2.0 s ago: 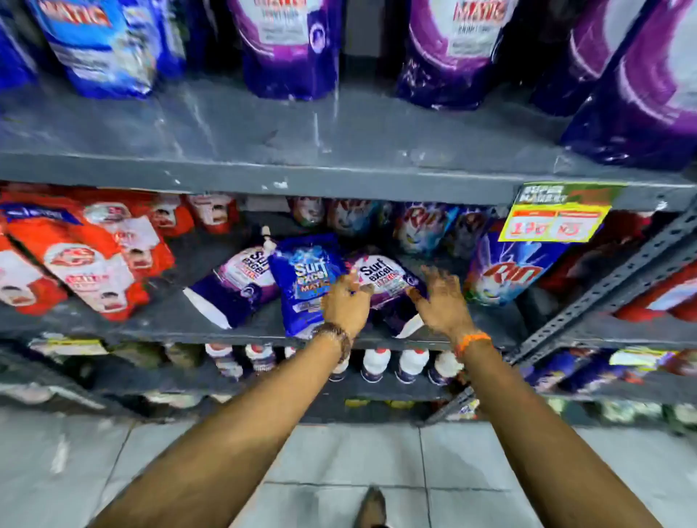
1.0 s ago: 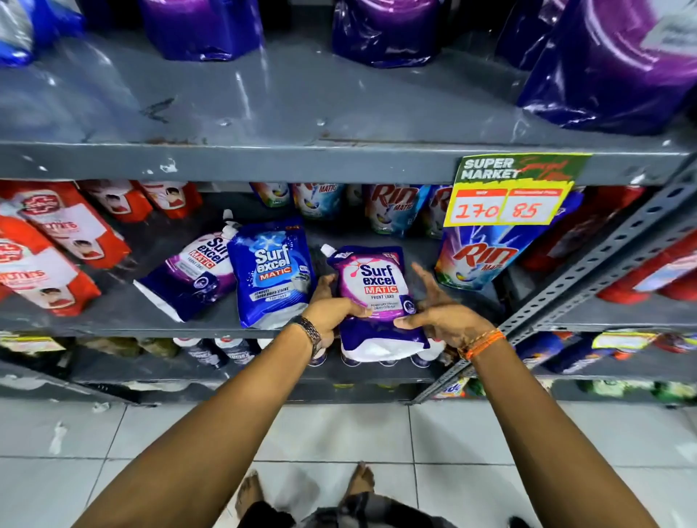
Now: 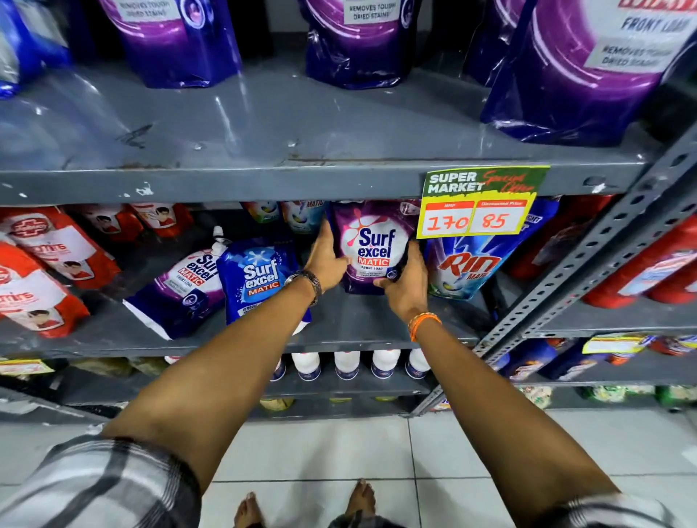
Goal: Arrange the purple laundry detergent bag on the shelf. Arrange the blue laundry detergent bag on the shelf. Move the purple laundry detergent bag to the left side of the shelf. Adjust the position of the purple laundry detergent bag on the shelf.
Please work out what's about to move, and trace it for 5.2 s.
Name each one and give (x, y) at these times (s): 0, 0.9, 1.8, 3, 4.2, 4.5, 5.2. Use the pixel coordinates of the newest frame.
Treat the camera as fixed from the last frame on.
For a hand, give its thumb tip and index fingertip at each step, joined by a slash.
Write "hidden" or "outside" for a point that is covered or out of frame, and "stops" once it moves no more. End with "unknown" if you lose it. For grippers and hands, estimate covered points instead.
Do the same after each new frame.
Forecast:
blue Surf Excel detergent pouch: (259, 281) (260, 289) (256, 261) (258, 245) stops
purple Surf Excel detergent pouch: (182, 292) (182, 292) (182, 292) (182, 294) (112, 251) (107, 240) (107, 240)
left hand: (347, 265)/(332, 218) (247, 300)/(235, 299) (241, 299)/(225, 245) (174, 292)/(170, 275) (133, 286)/(93, 246) (133, 290)/(87, 253) (322, 326)/(315, 290)
right hand: (374, 286)/(400, 243) (276, 267)/(289, 269) (280, 261)/(291, 233) (193, 312)/(203, 303) (175, 268)/(190, 229) (178, 266)/(190, 234) (381, 310)/(405, 280)

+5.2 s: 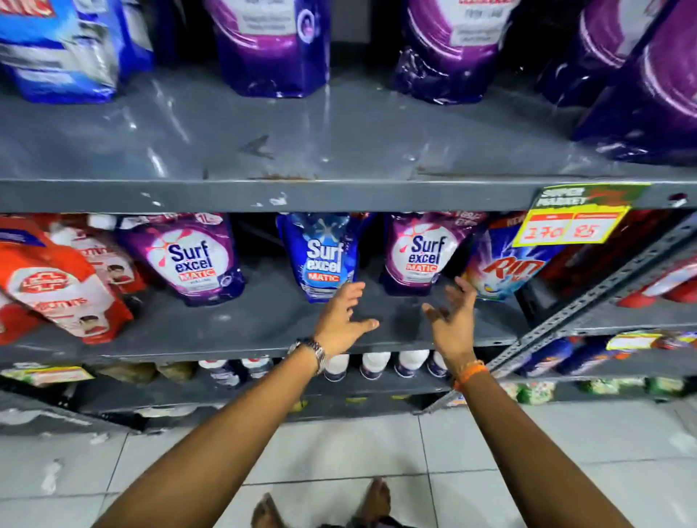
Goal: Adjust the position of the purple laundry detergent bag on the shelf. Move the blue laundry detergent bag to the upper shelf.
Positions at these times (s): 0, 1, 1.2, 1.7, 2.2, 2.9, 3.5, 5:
purple Surf Excel detergent pouch: (423, 251) (380, 292) (305, 301) (180, 297) stops
blue Surf Excel detergent pouch: (322, 255) (322, 255) (322, 255) (322, 255) (322, 255) (322, 255) (308, 316) outside
left hand: (378, 327)/(366, 292) (370, 333)/(341, 290) (300, 346)/(278, 302) (190, 344)/(168, 302) (174, 350)/(131, 325) (332, 296)/(299, 250) (324, 360)/(292, 304) (2, 97)/outside
right hand: (431, 311)/(453, 282) (387, 324)/(397, 291) (324, 333)/(329, 299) (207, 323)/(213, 288) (254, 322)/(257, 286) (343, 257)/(350, 239) (339, 313)/(346, 306) outside

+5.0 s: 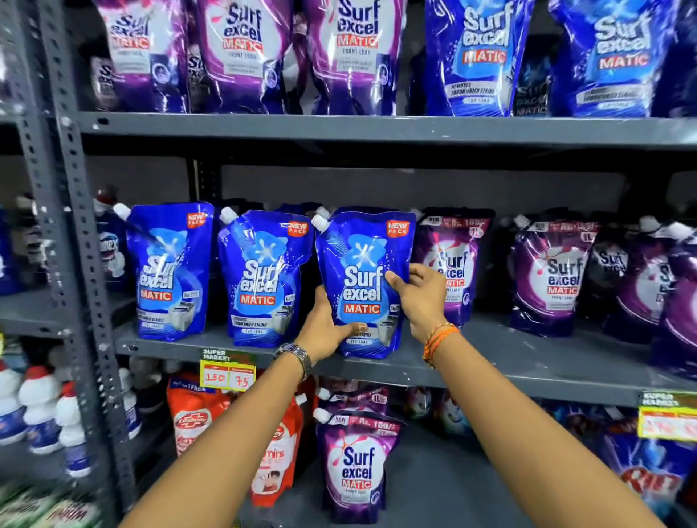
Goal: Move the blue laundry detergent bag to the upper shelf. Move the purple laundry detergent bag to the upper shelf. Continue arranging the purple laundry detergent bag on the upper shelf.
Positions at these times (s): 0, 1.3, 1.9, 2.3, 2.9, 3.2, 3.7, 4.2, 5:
purple Surf Excel detergent pouch: (356, 465) (356, 457) (374, 490) (438, 406) (480, 287) (478, 285) (479, 293) stops
purple Surf Excel detergent pouch: (357, 396) (357, 396) (357, 396) (357, 396) (357, 396) (357, 396) (357, 396) (357, 396) (391, 473)
left hand: (366, 328)/(339, 290) (365, 512)/(330, 469) outside/(348, 519) (448, 488)/(408, 431) (485, 345)/(456, 313) (484, 344)/(452, 308) (439, 424)/(415, 382) (360, 496)/(328, 452) outside/(354, 480)
right hand: (387, 273)/(395, 272) (389, 448)/(386, 459) (416, 472)/(421, 500) (495, 380)/(499, 414) (526, 262)/(534, 282) (523, 262)/(533, 282) (582, 346)/(584, 345) (394, 429)/(396, 422) (415, 457)/(417, 463)

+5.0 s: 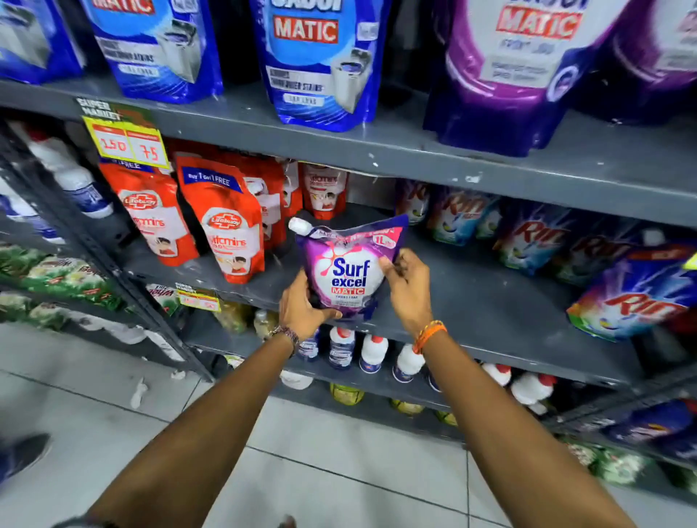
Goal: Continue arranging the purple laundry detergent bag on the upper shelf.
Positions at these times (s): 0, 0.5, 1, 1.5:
left hand: (346, 316)/(318, 272) (534, 374)/(500, 276) outside outside/(663, 54)
right hand: (382, 259)/(384, 264) (674, 252)/(672, 290) outside outside

